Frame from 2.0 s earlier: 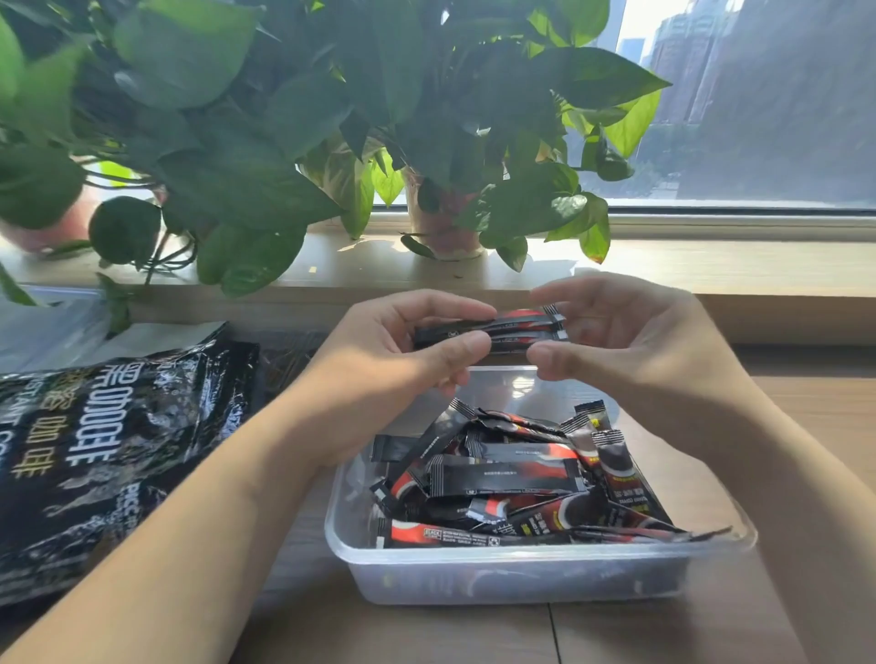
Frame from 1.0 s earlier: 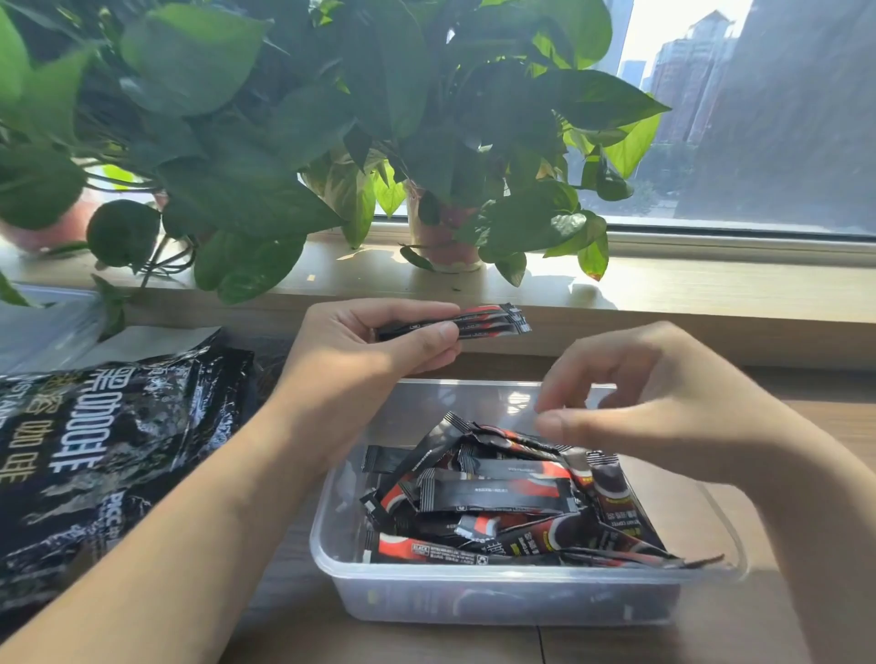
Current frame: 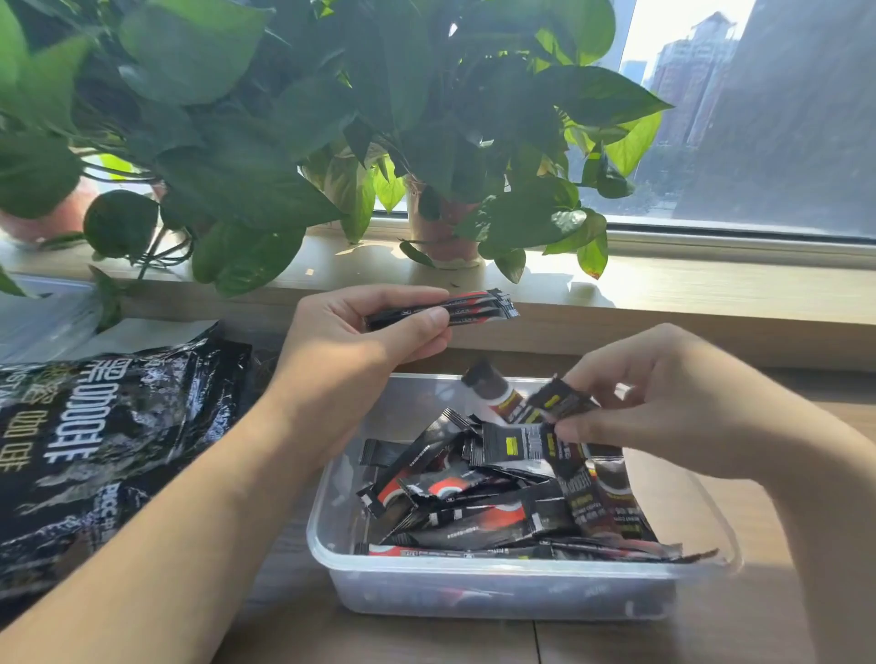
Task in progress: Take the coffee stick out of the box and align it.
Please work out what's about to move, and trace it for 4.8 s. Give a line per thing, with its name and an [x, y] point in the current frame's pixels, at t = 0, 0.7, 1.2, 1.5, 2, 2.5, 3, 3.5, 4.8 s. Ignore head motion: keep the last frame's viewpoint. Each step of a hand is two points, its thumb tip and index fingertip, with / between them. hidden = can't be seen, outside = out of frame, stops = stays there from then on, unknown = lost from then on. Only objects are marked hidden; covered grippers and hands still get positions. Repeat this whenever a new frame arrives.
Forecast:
stack of black coffee sticks: [449, 311] [460, 340] [484, 383] [488, 368] [490, 351] [474, 333] [485, 348] [490, 331] [484, 323]
black coffee stick: [554, 404] [550, 340] [485, 370] [493, 361] [493, 346] hidden hidden hidden hidden
left hand: [439, 318]/[443, 299] [463, 347]/[469, 326] [489, 398]/[505, 307] [490, 382]/[498, 344] [480, 374]/[492, 337] [450, 319]/[462, 328] [476, 341]/[498, 328] [463, 338]/[477, 312] [457, 335]/[457, 314]
right hand: [552, 431]/[548, 423] [571, 350]/[555, 338] [514, 359]/[528, 353] [530, 343]/[526, 333] [529, 384]/[514, 336] [549, 342]/[528, 306] [535, 367]/[521, 328] [551, 337]/[542, 313] [545, 478]/[550, 469]

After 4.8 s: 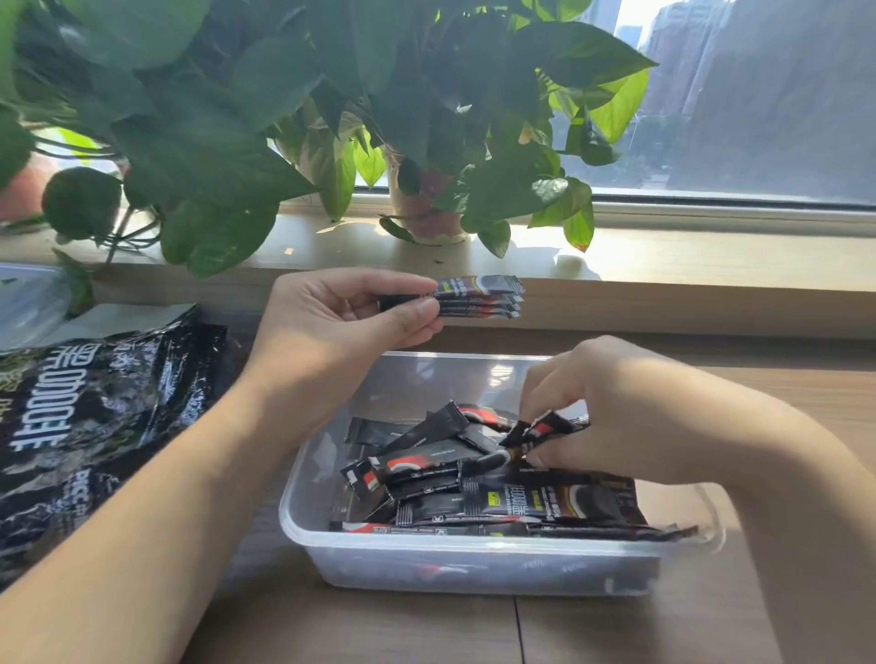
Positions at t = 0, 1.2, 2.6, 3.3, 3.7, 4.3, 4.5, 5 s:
stack of black coffee sticks: [458, 297] [441, 309] [459, 296] [436, 309] [461, 323] [471, 323] [469, 324] [476, 310]
black coffee stick: [547, 429] [540, 317] [464, 287] hidden hidden hidden hidden hidden
black coffee stick: hidden hidden hidden [523, 312] [476, 306] [476, 309] hidden hidden
left hand: [431, 310]/[431, 288] [438, 321]/[434, 308] [435, 316]/[438, 282] [443, 323]/[444, 297] [447, 326]/[445, 301] [449, 333]/[458, 298] [440, 320]/[456, 294] [440, 323]/[456, 273]
right hand: [524, 452]/[529, 443] [556, 340]/[524, 334] [502, 435]/[541, 409] [550, 318]/[536, 301] [533, 318]/[535, 307] [501, 317]/[512, 281] [497, 365]/[485, 290] [509, 336]/[491, 287]

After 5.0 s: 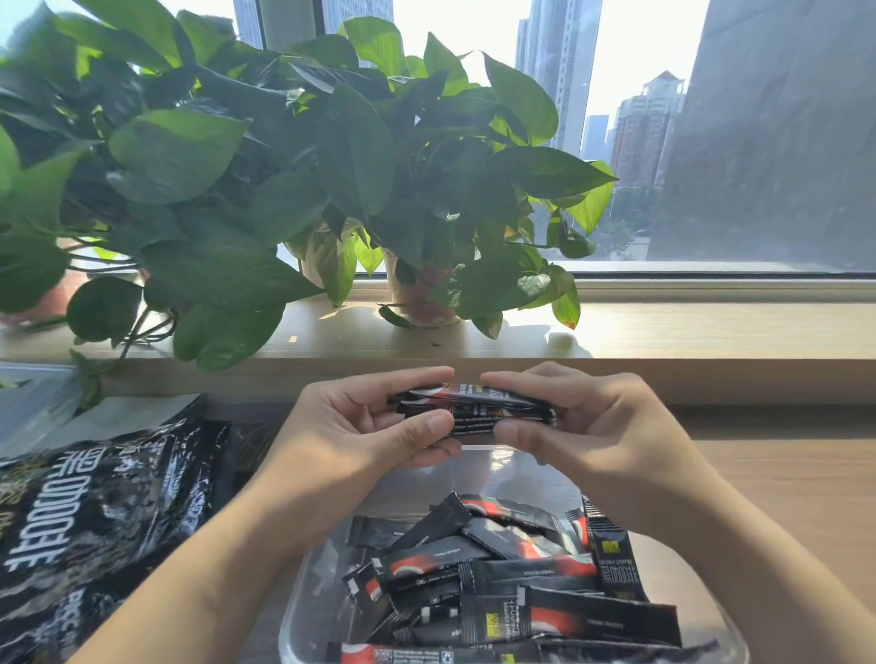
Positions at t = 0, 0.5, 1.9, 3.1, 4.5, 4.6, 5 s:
stack of black coffee sticks: [472, 408] [464, 407] [464, 423] [475, 414] [535, 439] [546, 432] [534, 444]
left hand: [439, 424]/[452, 373] [444, 429]/[451, 374] [441, 431]/[445, 396] [444, 423]/[465, 388] [410, 384]/[429, 379] [426, 415]/[442, 422] [451, 625]/[449, 509]
right hand: [505, 432]/[486, 383] [518, 407]/[499, 375] [512, 409]/[497, 410] [504, 416]/[468, 392] [545, 463]/[523, 445] [543, 454]/[533, 435] [527, 450]/[526, 444]

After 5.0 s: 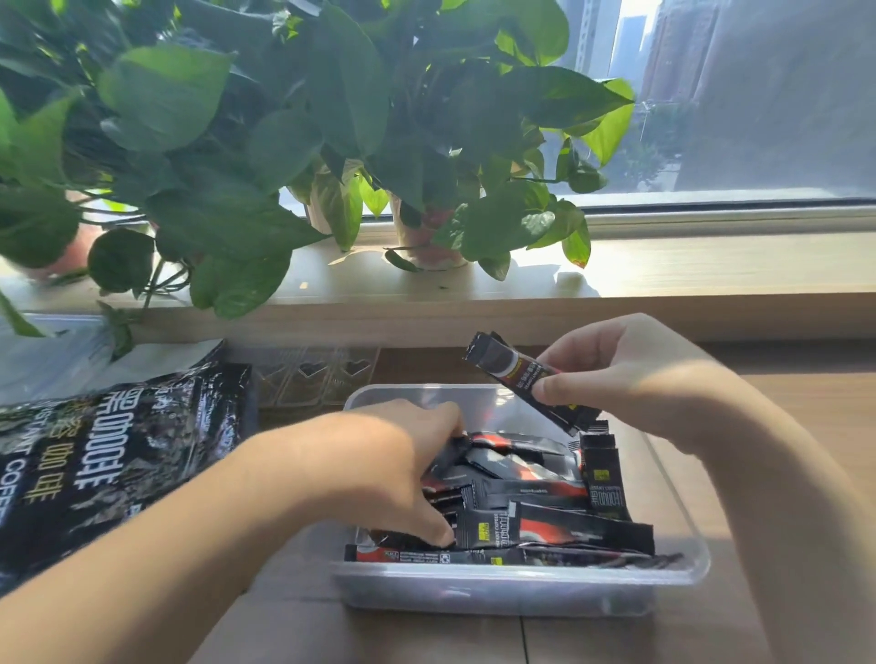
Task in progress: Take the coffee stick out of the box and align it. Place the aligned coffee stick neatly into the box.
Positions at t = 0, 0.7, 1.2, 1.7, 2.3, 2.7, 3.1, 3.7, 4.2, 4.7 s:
stack of black coffee sticks: [530, 382] [536, 374] [566, 340] [554, 354] [534, 377] [532, 373] [529, 375] [535, 371] [527, 379] [460, 426]
left hand: [453, 535]/[452, 440] [464, 482]/[485, 423] [456, 489]/[523, 433] [457, 398]/[460, 431] [537, 491]/[500, 435] [544, 540]/[525, 470] [530, 546]/[510, 488] [461, 482]/[451, 477] [425, 439]/[427, 383] [379, 424]/[402, 364]
right hand: [523, 388]/[523, 382] [527, 379]/[526, 372] [562, 352]/[563, 350] [545, 360]/[545, 352] [527, 384]/[529, 379] [525, 383]/[526, 374] [523, 383]/[525, 376] [526, 376]/[529, 369] [516, 383]/[519, 376] [473, 445]/[479, 450]

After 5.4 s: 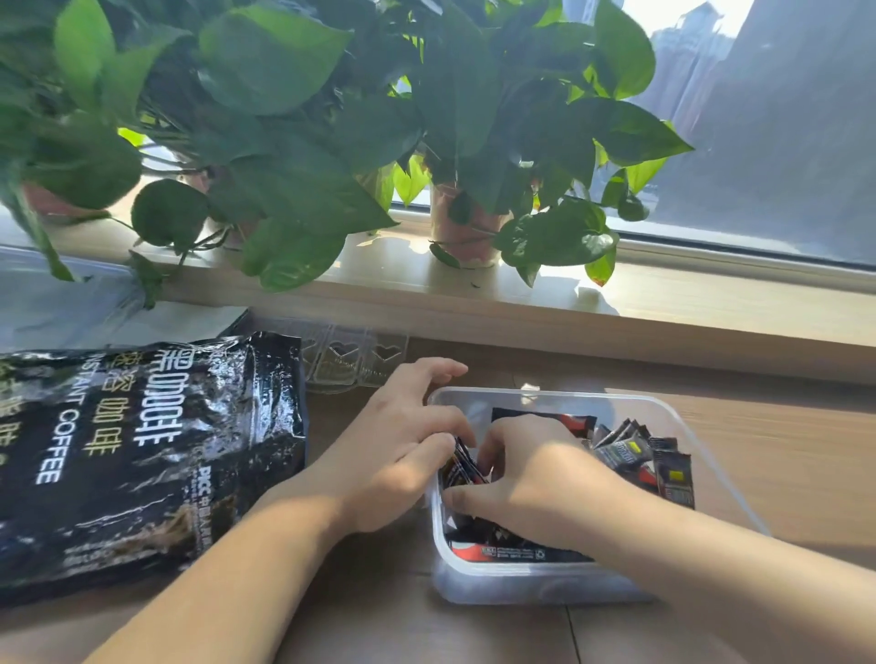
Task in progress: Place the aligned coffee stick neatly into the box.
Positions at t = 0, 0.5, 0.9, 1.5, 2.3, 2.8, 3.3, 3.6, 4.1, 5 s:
stack of black coffee sticks: [465, 468] [453, 498] [453, 496] [453, 496] [460, 496] [461, 494] [461, 495] [462, 496] [465, 496] [470, 479]
small bunch of black coffee sticks: hidden hidden hidden [579, 456] [583, 464] [571, 466] [575, 482] [571, 483] [571, 482] [569, 377]
clear plastic box: [582, 500] [580, 505] [582, 506] [583, 504] [579, 508] [588, 510] [586, 510] [588, 512] [594, 513] [619, 463]
left hand: [446, 435]/[474, 449] [445, 433]/[467, 453] [451, 436]/[472, 463] [454, 433]/[480, 462] [460, 433]/[487, 456] [455, 422]/[486, 455] [454, 426]/[482, 456] [457, 427]/[482, 455] [466, 437]/[488, 455] [569, 385]/[575, 352]
right hand: [442, 491]/[482, 475] [469, 535]/[460, 483] [456, 503]/[474, 507] [571, 443]/[553, 415] [583, 475]/[560, 425] [575, 475]/[565, 450] [591, 498]/[569, 462] [598, 497]/[601, 471] [603, 489]/[597, 478] [568, 386]/[563, 386]

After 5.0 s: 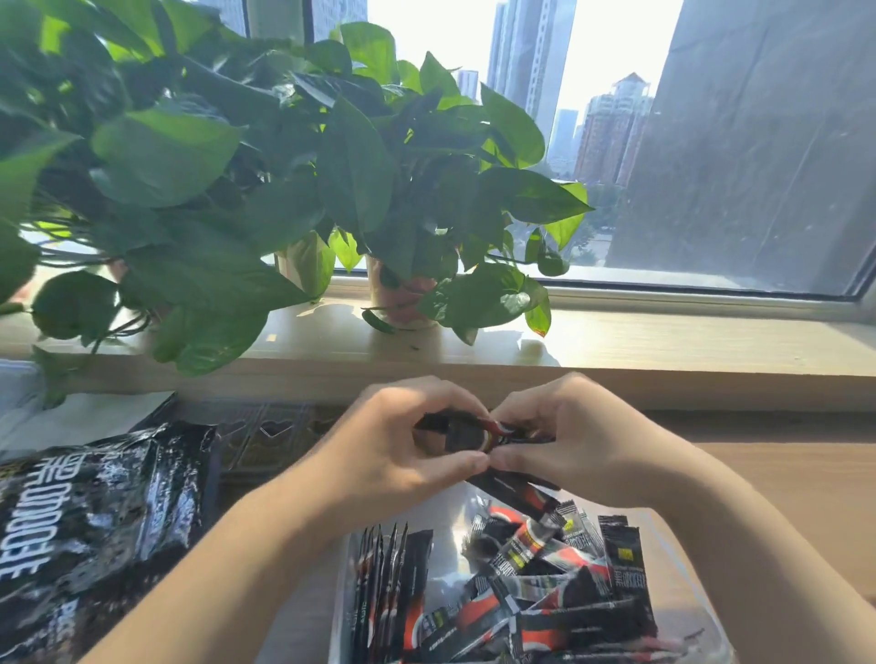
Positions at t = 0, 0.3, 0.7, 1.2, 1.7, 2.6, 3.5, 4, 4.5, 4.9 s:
small bunch of black coffee sticks: [486, 445] [486, 446] [482, 429] [480, 424] [470, 424] [485, 426] [498, 411] [500, 416] [488, 422] [481, 423]
left hand: [485, 455]/[489, 417] [468, 456]/[479, 427] [453, 438]/[459, 401] [444, 430]/[463, 401] [417, 415]/[445, 400] [443, 445]/[459, 386] [434, 417]/[447, 401] [435, 412]/[457, 402] [466, 424]/[471, 402] [451, 411]/[474, 405]
right hand: [487, 454]/[481, 455] [489, 462]/[468, 407] [526, 446]/[508, 417] [521, 418]/[502, 393] [542, 411]/[535, 397] [531, 421]/[524, 403] [540, 412]/[531, 377] [543, 413]/[538, 388] [528, 422]/[524, 398] [520, 420]/[503, 387]

